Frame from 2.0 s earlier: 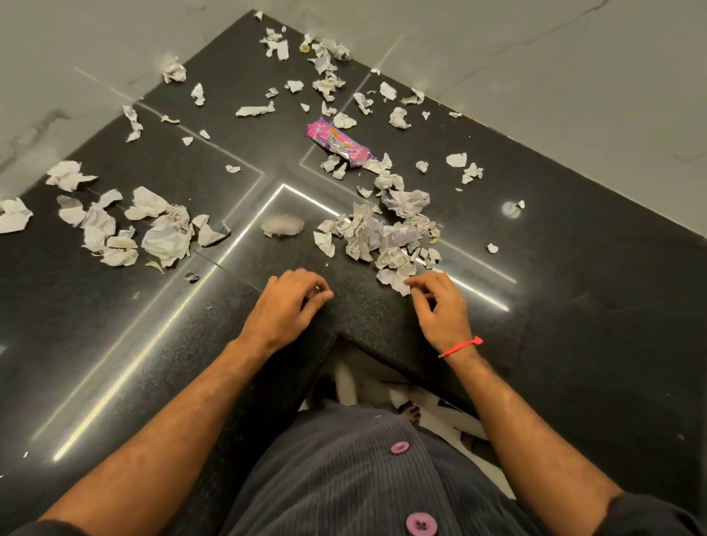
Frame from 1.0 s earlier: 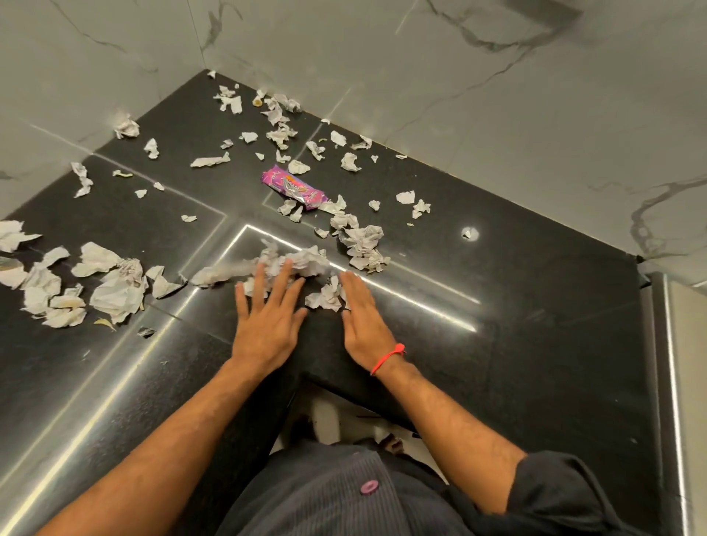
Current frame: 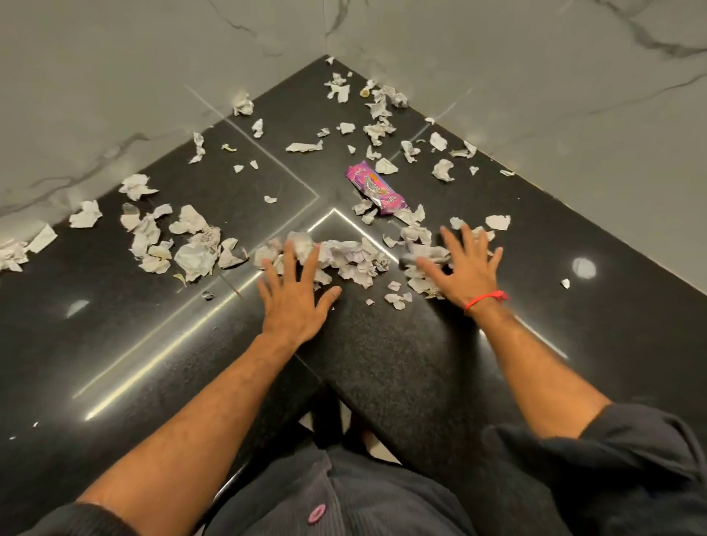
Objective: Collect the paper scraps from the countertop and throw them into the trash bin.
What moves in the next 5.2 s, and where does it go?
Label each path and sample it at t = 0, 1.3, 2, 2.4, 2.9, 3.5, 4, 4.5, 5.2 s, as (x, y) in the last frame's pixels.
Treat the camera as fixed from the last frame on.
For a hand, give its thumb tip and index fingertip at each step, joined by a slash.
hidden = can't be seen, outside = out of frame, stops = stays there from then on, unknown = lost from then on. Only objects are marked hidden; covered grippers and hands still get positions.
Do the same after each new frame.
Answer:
bunch of white paper scraps: (348, 261) (275, 253) (258, 232) (215, 231) (11, 240) (109, 217) (113, 224) (144, 229) (164, 232)
left hand: (338, 288)/(317, 249) (218, 252)/(196, 233) (121, 281)/(123, 264) (30, 322)/(14, 304) outside outside (14, 307)/(20, 282) outside outside
right hand: (420, 260)/(442, 230) (289, 258)/(312, 217) (161, 269)/(146, 248) (89, 292)/(74, 268) (4, 306)/outside (77, 278)/(66, 258) (46, 293)/(11, 273) (58, 299)/(51, 282) (76, 298)/(51, 282)

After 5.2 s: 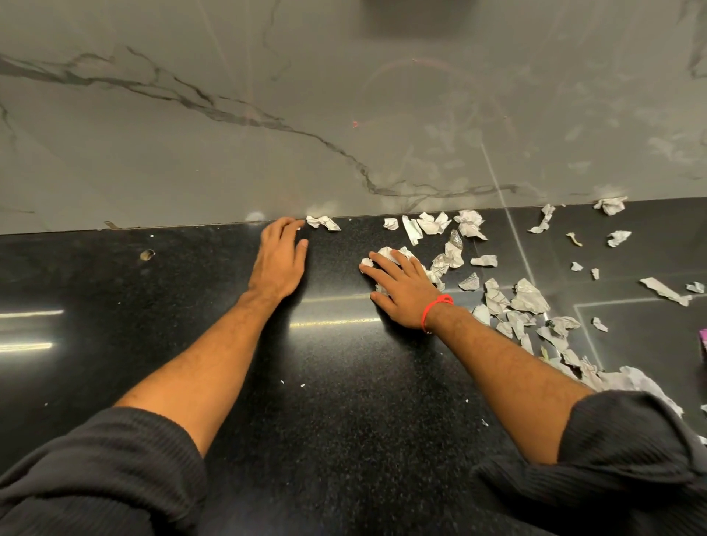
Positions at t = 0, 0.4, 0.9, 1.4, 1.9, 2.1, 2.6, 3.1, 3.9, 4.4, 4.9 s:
bunch of white paper scraps: (475, 285) (420, 249) (456, 266) (590, 393) (612, 430) (617, 437) (634, 425) (620, 414) stops
left hand: (302, 241)/(297, 222) (390, 245)/(374, 217) (447, 265)/(450, 232) (547, 368)/(542, 331) (599, 489)/(559, 383) (603, 522)/(563, 399) (612, 493)/(615, 435) (599, 487)/(615, 467) (637, 343)/(621, 313) (583, 255)/(554, 222) (588, 250)/(579, 220)
right hand: (374, 292)/(364, 264) (403, 273)/(405, 231) (454, 275)/(454, 245) (558, 378)/(545, 345) outside outside outside outside outside (651, 312)/(652, 291) (604, 240)/(613, 210)

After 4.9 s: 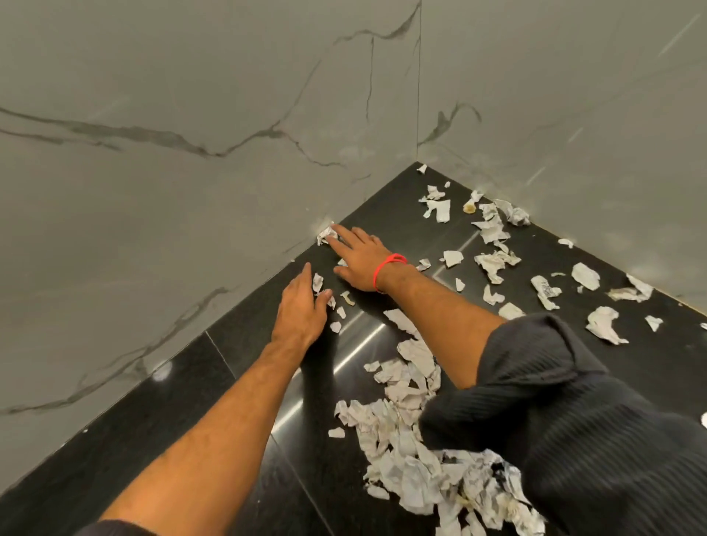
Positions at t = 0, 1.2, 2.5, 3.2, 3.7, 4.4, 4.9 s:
pink snack wrapper: (483, 338) (483, 338) (468, 364) stops
left hand: (327, 293)/(308, 268) (449, 223)/(452, 209) (456, 312)/(450, 296) (464, 340)/(452, 303) (463, 339)/(452, 303) (462, 340)/(451, 308) (416, 318)/(412, 294)
right hand: (338, 271)/(331, 239) (462, 211)/(459, 214) (462, 316)/(453, 295) (522, 320)/(517, 292) (586, 346)/(580, 314) (548, 368)/(539, 334) (474, 306)/(476, 281)

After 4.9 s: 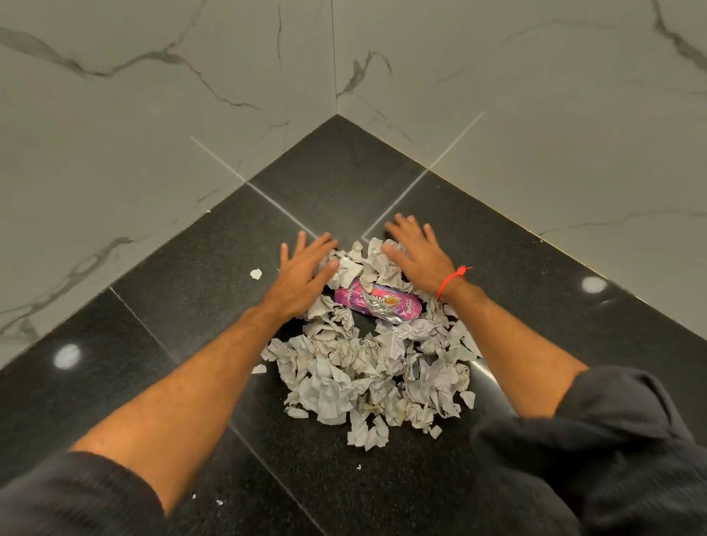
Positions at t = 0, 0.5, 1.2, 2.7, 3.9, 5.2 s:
pink snack wrapper: (378, 302) (388, 339) (382, 337) (353, 328) stops
bunch of white paper scraps: (370, 370) (375, 374) (370, 375) (334, 360) outside outside
left hand: (332, 260)/(329, 240) (295, 303)/(294, 277) (333, 349)/(327, 319) (318, 447)/(304, 404) unknown
right hand: (384, 246)/(388, 227) (465, 327)/(458, 298) (422, 398)/(440, 354) (335, 440)/(322, 403) unknown

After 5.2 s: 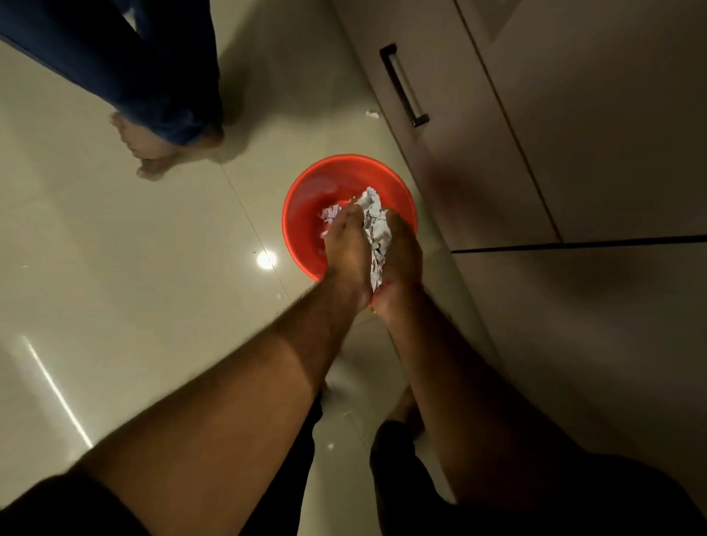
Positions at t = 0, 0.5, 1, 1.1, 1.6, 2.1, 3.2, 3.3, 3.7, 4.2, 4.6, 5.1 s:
bunch of white paper scraps: (373, 230) (360, 224) (346, 218) stops

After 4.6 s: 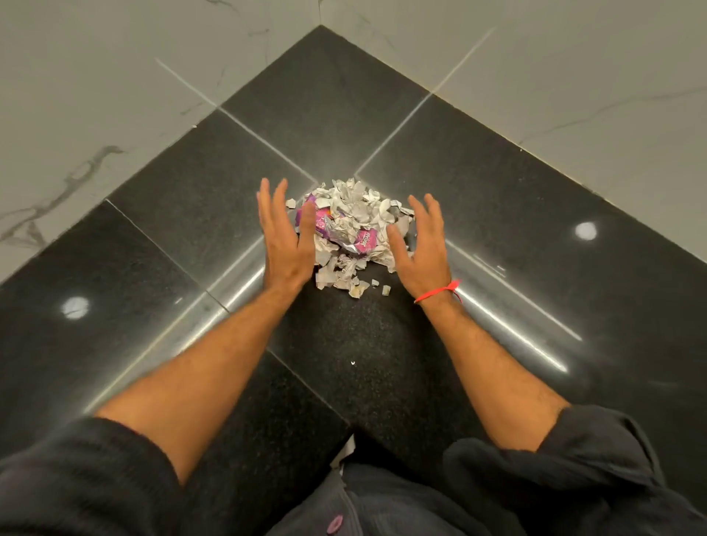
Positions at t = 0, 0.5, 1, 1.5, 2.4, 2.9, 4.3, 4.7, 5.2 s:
pink snack wrapper: (340, 229) hidden hidden hidden hidden hidden outside stops
bunch of white paper scraps: (356, 224) (350, 210) (331, 203) (191, 302) outside outside outside stops
left hand: (307, 204)/(285, 185) (337, 202)/(345, 186) (326, 195)/(332, 176) (139, 342)/(160, 295) outside outside outside outside outside
right hand: (392, 227)/(410, 202) (352, 212)/(351, 193) (325, 209)/(321, 183) (157, 350)/(142, 314) outside outside outside outside outside

